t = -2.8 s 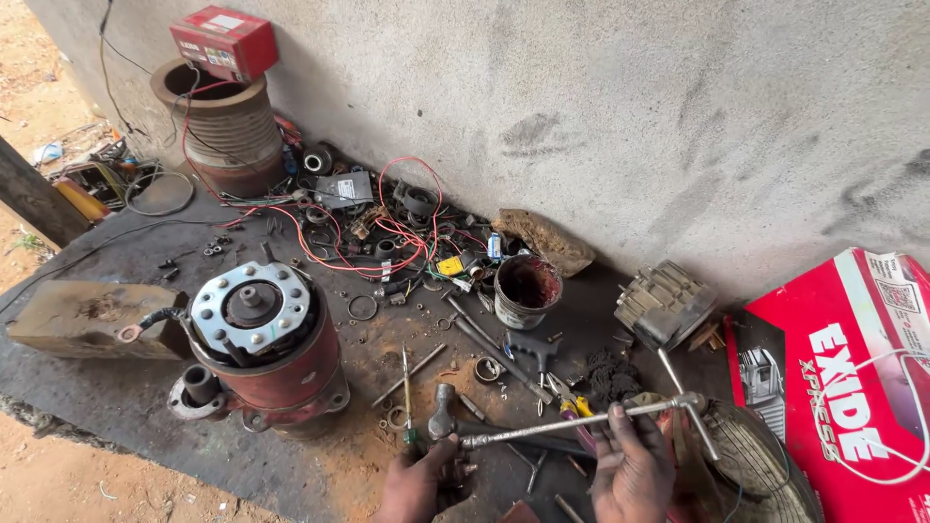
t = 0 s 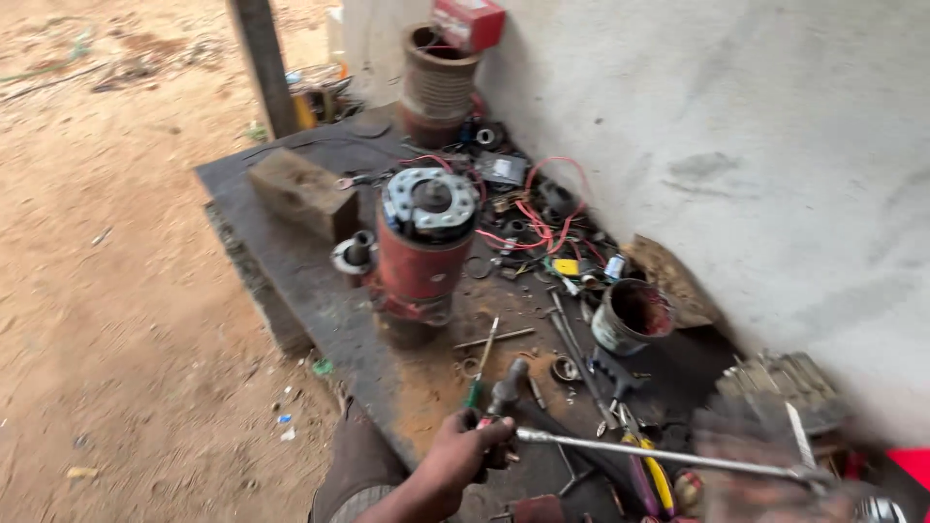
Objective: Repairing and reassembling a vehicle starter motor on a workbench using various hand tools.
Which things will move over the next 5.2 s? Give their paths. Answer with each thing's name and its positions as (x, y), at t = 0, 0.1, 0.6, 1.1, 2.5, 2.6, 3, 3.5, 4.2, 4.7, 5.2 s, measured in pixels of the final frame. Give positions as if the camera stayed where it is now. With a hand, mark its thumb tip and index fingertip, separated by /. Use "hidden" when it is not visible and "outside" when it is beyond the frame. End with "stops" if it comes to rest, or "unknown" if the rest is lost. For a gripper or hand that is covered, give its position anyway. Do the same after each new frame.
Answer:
T-handle socket wrench: hidden (636, 448) (636, 437) (593, 423) stops
round solenoid cap with terminals: (494, 443) (468, 443) (462, 464) (479, 467) (470, 475) (462, 476) (477, 487) (475, 499) (469, 509) (446, 498) (474, 518)
left hand: (508, 422)/(499, 429) (484, 425)/(477, 429) (463, 448)/(460, 447) (483, 476)/(469, 454) (483, 472)/(473, 461) (471, 467)/(466, 464) (478, 484)/(475, 482) (484, 515)/(473, 500) (483, 522)/(473, 515) (433, 468)/(437, 475) (457, 490)/(474, 501)

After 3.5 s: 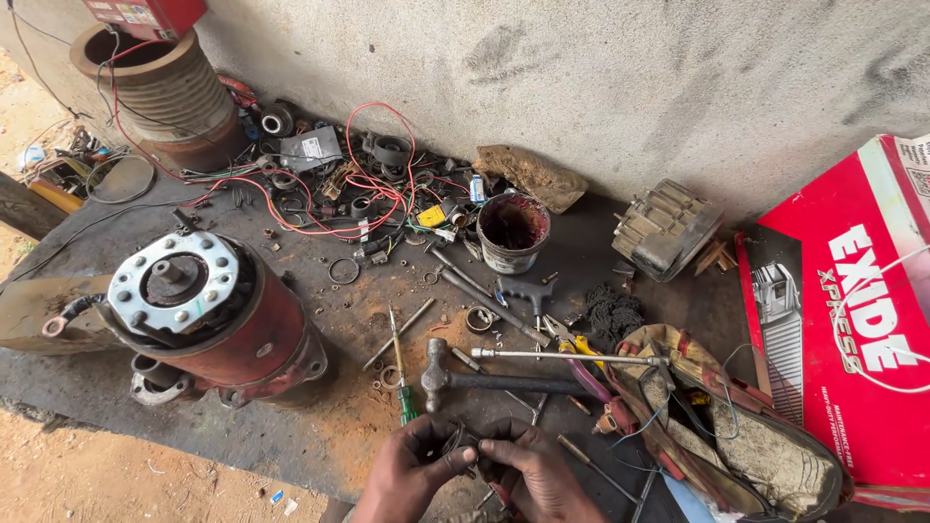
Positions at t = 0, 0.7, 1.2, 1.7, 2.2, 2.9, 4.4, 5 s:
round solenoid cap with terminals: (459, 443) (454, 453) (429, 446) (462, 461) (480, 450) (491, 444) (502, 411) (503, 404)
copper contact bolt: hidden hidden hidden hidden hidden hidden (459, 444) (479, 438)
left hand: (469, 457)/(459, 444) (468, 463)/(459, 458) (415, 418)/(420, 424) (445, 436)/(463, 444) (461, 423)/(479, 421) (484, 452)/(491, 414) (448, 436)/(454, 422) (448, 424)/(467, 429)
right hand: (488, 445)/(485, 440) (486, 463)/(481, 456) (499, 439)/(497, 410) (461, 472)/(454, 439) (499, 435)/(494, 423) (512, 457)/(511, 433) (502, 419)/(504, 398) (487, 456)/(483, 429)

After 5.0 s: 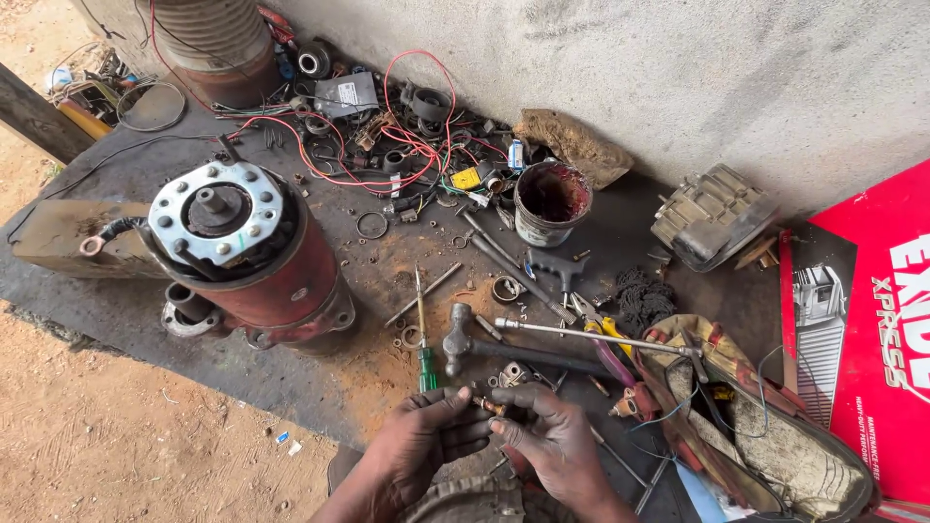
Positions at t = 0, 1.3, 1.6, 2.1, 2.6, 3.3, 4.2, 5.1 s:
orange hacksaw blade: hidden hidden hidden (583, 513) (583, 513) hidden (530, 345) (450, 399)
copper contact bolt: (490, 407) (492, 446) (481, 453) hidden hidden (458, 432) (420, 353) (423, 368)
left hand: (461, 390)/(478, 397) (489, 455)/(499, 460) (474, 448)/(487, 448) (451, 495)/(453, 484) outside/(468, 511) (445, 430)/(457, 417) (402, 346)/(425, 335) (440, 381)/(459, 367)
right hand: (496, 426)/(494, 398) (495, 461)/(499, 436) (487, 470)/(487, 446) (595, 357)/(589, 346) (614, 497)/(607, 479) outside/(587, 512) (552, 387)/(544, 341) (492, 447)/(480, 416)

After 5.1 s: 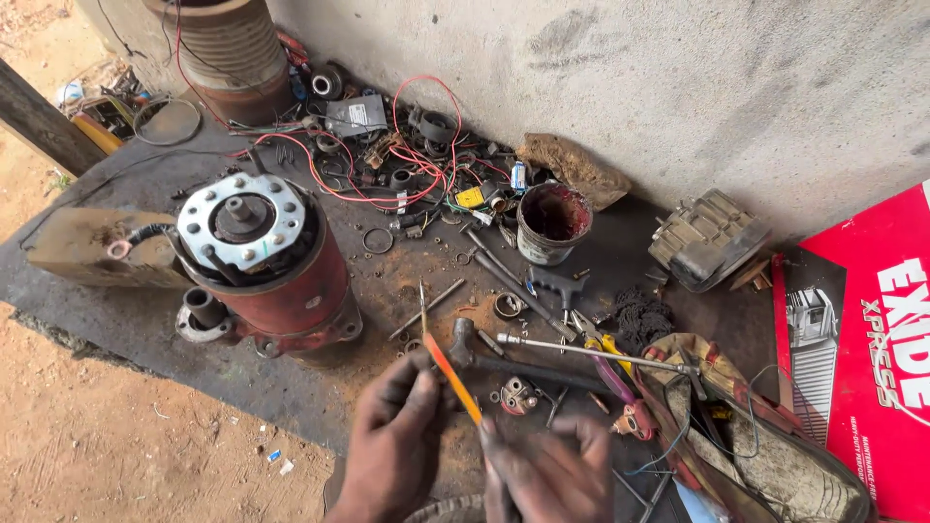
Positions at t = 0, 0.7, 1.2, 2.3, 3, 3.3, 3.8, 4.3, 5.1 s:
orange hacksaw blade: (465, 398) (488, 379) (496, 390) (489, 430) (479, 372) (477, 385) (463, 383) (467, 374) (468, 394)
copper contact bolt: (434, 373) (485, 404) (480, 412) (456, 416) (468, 380) (457, 384) (450, 387) (450, 384) (451, 379)
left hand: (451, 386)/(469, 374) (476, 424)/(483, 405) (462, 409)/(489, 398) (448, 413)/(467, 402) (468, 386)/(490, 398) (451, 373)/(466, 390) (441, 388)/(456, 395) (436, 393)/(449, 393) (457, 392)/(473, 400)
right hand: (501, 451)/(490, 418) (510, 465)/(511, 421) (533, 451)/(533, 413) (510, 466)/(513, 429) (506, 433)/(504, 406) (499, 438)/(494, 414) (486, 440)/(482, 414) (488, 428)/(486, 418) (495, 421)/(496, 413)

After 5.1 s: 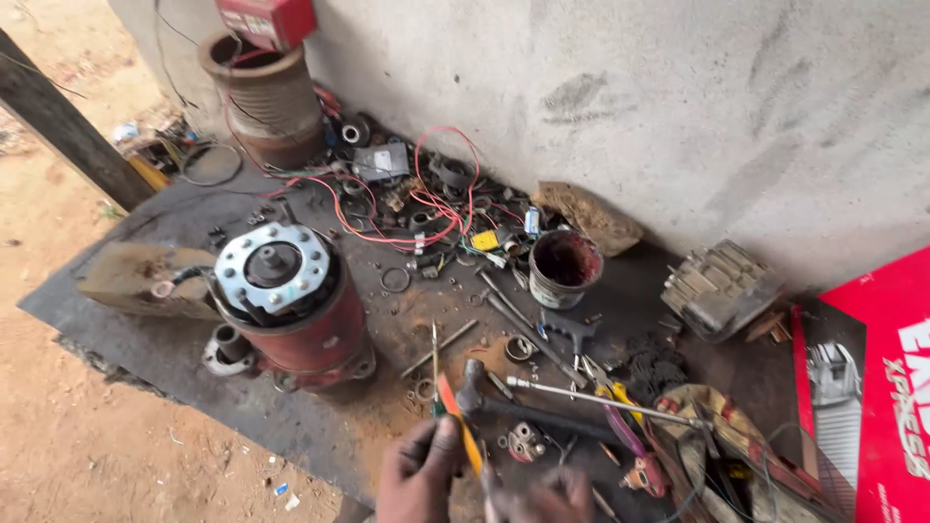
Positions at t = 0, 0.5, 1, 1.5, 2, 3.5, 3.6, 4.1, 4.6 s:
orange hacksaw blade: (468, 439) (474, 439) (477, 419) (527, 409) (489, 424) (492, 444) (501, 412) stops
copper contact bolt: (455, 420) (466, 427) (473, 434) (473, 436) (478, 428) (481, 425) (507, 433) stops
left hand: (461, 433)/(477, 442) (469, 433)/(485, 437) (472, 435)/(481, 435) (463, 437)/(482, 415) (463, 436)/(489, 417) (487, 427)/(498, 429) (498, 436)/(509, 432) (497, 436)/(508, 433) (492, 441)/(494, 432)
right hand: (497, 466)/(497, 457) (503, 467)/(498, 448) (481, 500)/(481, 482) (547, 459)/(544, 433) (513, 478)/(509, 444) (513, 492)/(518, 482) (515, 477)/(517, 463) (518, 471)/(517, 459) (512, 463)/(511, 449)

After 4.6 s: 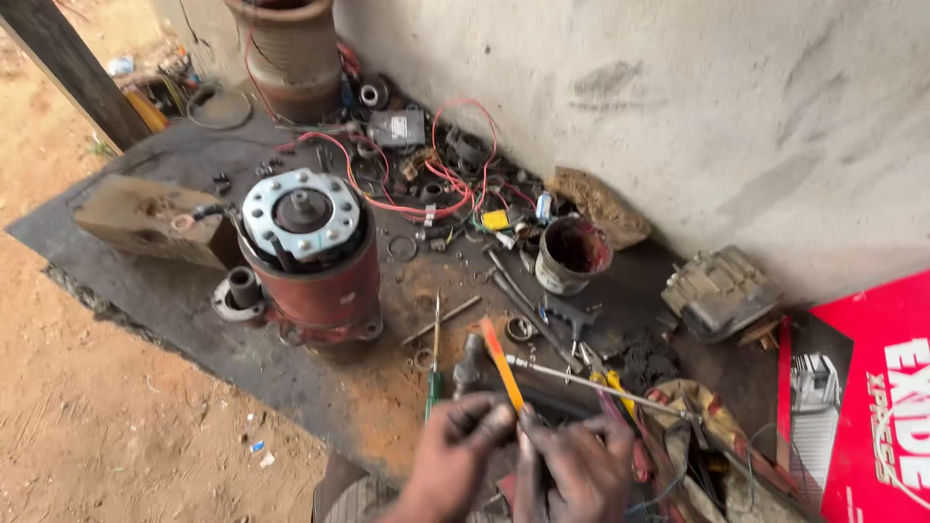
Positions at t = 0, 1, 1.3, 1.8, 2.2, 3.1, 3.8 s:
orange hacksaw blade: (511, 386) (508, 410) (496, 412) (488, 421) (484, 412) (502, 419) (653, 399)
copper contact bolt: (511, 411) (501, 420) (490, 419) (467, 398) (459, 379) (471, 385) (495, 473)
left hand: (496, 416)/(497, 408) (487, 419)/(522, 420) (488, 424)/(515, 437) (472, 407)/(478, 427) (459, 386)/(457, 406) (473, 396)/(481, 415) (482, 476)/(517, 440)
right hand: (522, 435)/(524, 421) (532, 463)/(530, 435) (524, 462)/(520, 438) (514, 469)/(511, 451) (510, 467)/(505, 447) (528, 467)/(522, 446) (650, 440)/(653, 414)

